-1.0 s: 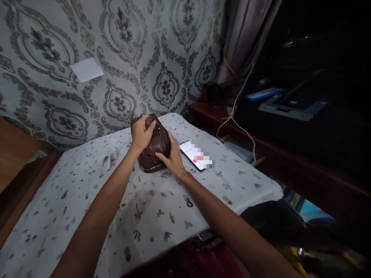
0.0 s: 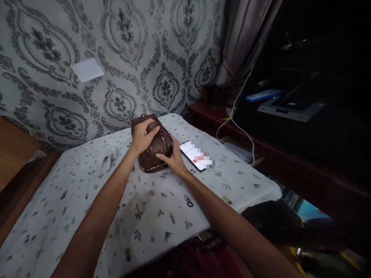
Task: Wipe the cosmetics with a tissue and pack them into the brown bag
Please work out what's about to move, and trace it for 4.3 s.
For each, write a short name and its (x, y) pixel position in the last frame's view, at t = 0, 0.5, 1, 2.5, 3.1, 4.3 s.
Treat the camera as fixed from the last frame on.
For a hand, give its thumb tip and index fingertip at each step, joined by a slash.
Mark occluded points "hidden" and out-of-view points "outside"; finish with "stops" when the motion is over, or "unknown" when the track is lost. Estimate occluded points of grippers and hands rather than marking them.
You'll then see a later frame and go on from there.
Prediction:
left hand: (161, 126)/(157, 130) (162, 128)/(159, 130) (164, 132)/(161, 134) (146, 142)/(145, 138) (141, 133)/(140, 137) (154, 143)/(158, 131)

